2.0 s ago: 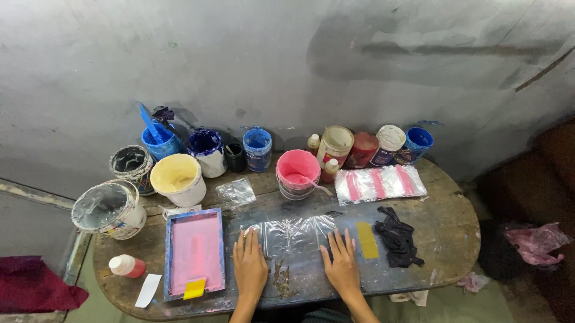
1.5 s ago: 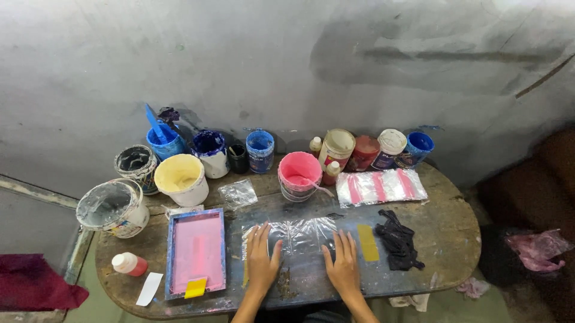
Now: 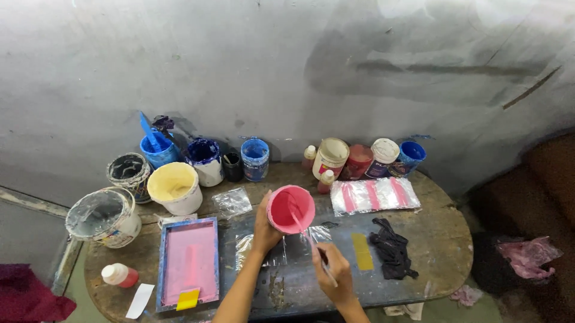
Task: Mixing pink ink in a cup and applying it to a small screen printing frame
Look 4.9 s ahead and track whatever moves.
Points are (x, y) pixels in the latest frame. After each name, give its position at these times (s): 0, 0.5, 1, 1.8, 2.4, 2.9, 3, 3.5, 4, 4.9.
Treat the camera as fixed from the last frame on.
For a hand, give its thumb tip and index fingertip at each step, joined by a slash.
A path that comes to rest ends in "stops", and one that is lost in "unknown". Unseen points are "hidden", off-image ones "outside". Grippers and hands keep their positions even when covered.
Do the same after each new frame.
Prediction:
white cup of pink ink: (290, 209) (296, 217) stops
thin stirring spatula: (313, 244) (316, 246) (309, 250) (327, 245) (324, 247) (321, 242) (313, 242) (320, 241) (322, 244) (314, 249)
right hand: (314, 252)/(313, 251) (315, 254)/(316, 257) (309, 252)/(308, 257) (331, 245)/(329, 251) (320, 245)/(317, 251) (319, 239)/(319, 246) (311, 242)/(311, 247) (319, 240)/(318, 246) (321, 244)/(324, 252) (315, 248)/(312, 252)

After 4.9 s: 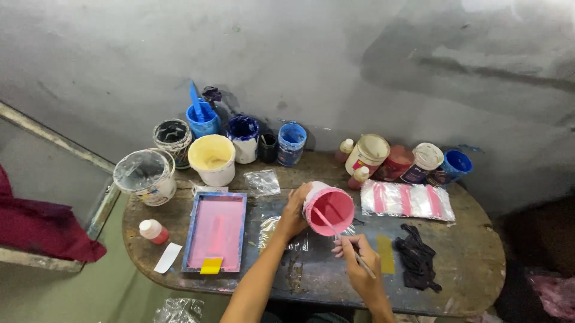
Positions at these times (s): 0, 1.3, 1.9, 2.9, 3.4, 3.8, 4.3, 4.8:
thin stirring spatula: (342, 241) (361, 237) (356, 239) (341, 246) (351, 238) (335, 245) (340, 249) (346, 245)
right hand: (344, 241)/(339, 244) (362, 236)/(357, 240) (352, 238)/(349, 239) (343, 245)/(341, 253) (348, 237)/(347, 247) (336, 246)/(329, 248) (340, 246)/(336, 252) (345, 244)/(342, 252)

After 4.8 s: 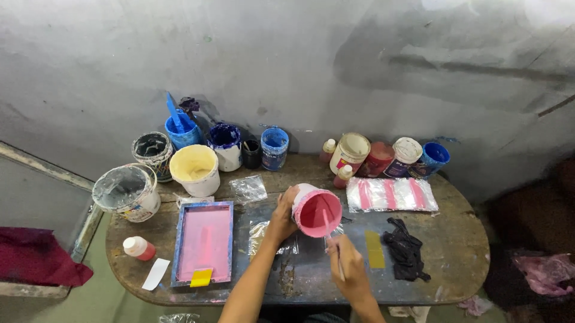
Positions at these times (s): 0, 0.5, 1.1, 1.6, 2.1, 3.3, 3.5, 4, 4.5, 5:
right hand: (331, 243)/(329, 252) (322, 250)/(319, 254) (336, 241)/(336, 246) (339, 244)/(338, 248) (334, 238)/(330, 246) (321, 248)/(323, 256) (332, 238)/(331, 246) (332, 239)/(334, 247) (328, 242)/(333, 251) (328, 243)/(328, 254)

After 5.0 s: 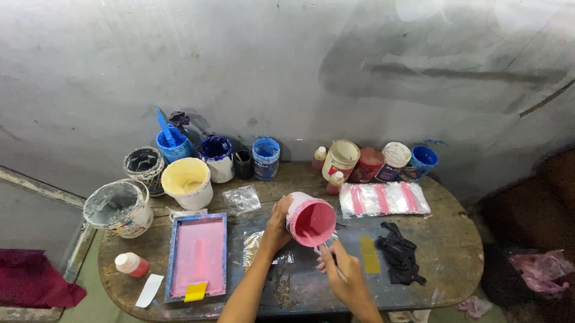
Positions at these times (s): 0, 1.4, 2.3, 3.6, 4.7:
right hand: (322, 250)/(322, 261) (319, 254)/(318, 258) (324, 251)/(325, 259) (325, 259)/(322, 262) (332, 251)/(338, 263)

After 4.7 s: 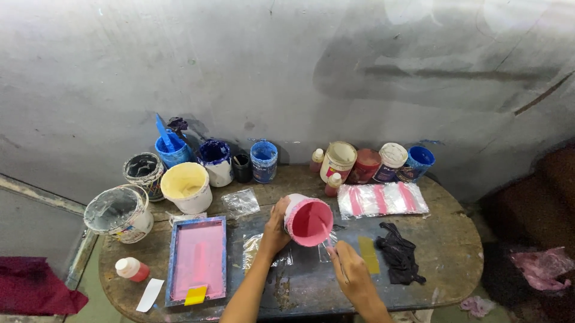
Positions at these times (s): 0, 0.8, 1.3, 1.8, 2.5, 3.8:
thin stirring spatula: (333, 249) (335, 248) (325, 250) (322, 245) (334, 252) (313, 251)
right hand: (329, 251)/(336, 263) (328, 251)/(334, 260) (316, 255)/(322, 259) (316, 253)/(321, 259) (329, 256)/(337, 266) (314, 259)/(311, 263)

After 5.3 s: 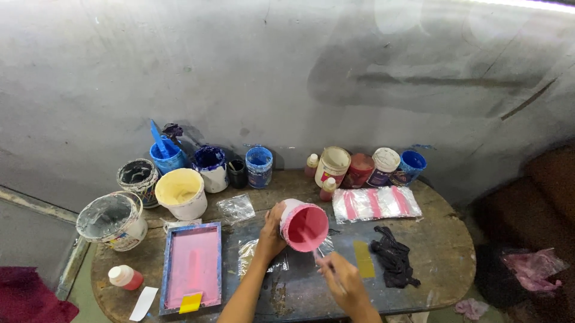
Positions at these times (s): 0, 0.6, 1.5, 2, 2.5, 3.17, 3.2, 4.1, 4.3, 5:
right hand: (322, 265)/(319, 271) (319, 264)/(321, 273) (320, 254)/(318, 246) (323, 255)/(319, 248) (326, 247)/(315, 245) (320, 256)/(312, 256) (318, 257)/(311, 260) (319, 258)/(312, 253) (317, 259)/(308, 254) (307, 258)/(308, 250)

